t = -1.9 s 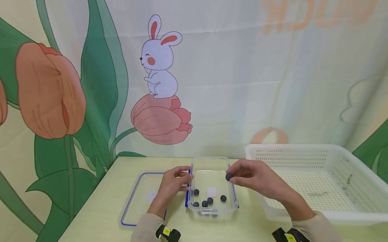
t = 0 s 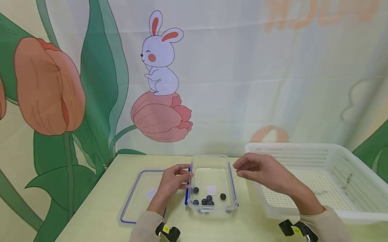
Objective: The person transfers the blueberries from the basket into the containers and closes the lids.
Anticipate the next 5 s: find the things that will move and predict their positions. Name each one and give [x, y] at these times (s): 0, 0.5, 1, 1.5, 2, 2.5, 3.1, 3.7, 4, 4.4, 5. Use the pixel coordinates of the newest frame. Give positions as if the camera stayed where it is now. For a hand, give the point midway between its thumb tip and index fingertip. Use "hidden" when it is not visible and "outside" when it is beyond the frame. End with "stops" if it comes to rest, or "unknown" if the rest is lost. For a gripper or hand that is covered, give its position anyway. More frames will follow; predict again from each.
dark blueberry: [258, 169] [258, 169] [258, 169] [258, 169] [258, 165] [259, 167] [257, 149] [246, 145] [235, 158] [222, 180] [220, 196]
right hand: [233, 168] [248, 150] [254, 151] [253, 158] [252, 163] [253, 164] [251, 148] [242, 146] [232, 157] [219, 177] [217, 191]

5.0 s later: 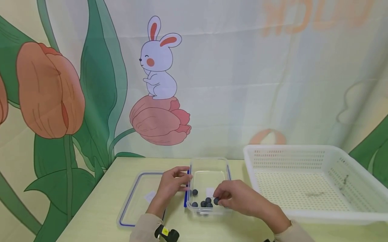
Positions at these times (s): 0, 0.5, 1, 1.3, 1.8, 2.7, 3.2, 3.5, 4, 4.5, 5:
clear plastic lid with blue seal: [144, 199] [144, 199] [144, 199] [144, 199] [148, 199] [143, 186] [171, 170] [188, 163] [203, 145] [203, 153] [209, 171]
left hand: [191, 168] [182, 161] [156, 160] [140, 170] [137, 184] [130, 172] [151, 156] [167, 151] [180, 147] [182, 145] [190, 160]
right hand: [214, 195] [205, 189] [176, 181] [166, 184] [163, 189] [167, 175] [196, 156] [213, 148] [224, 148] [224, 144] [224, 160]

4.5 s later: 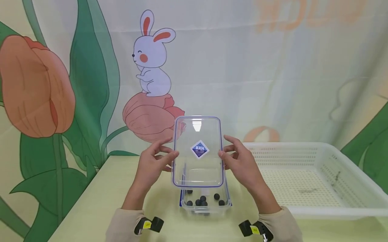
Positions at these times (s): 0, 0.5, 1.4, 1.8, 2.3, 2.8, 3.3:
clear plastic lid with blue seal: [198, 151] [203, 170] [197, 177] [195, 178] [194, 179] [194, 179] hidden
left hand: [176, 143] [185, 158] [182, 167] [178, 168] stops
right hand: [219, 143] [219, 158] [214, 168] [211, 168] [213, 167] [216, 168] unknown

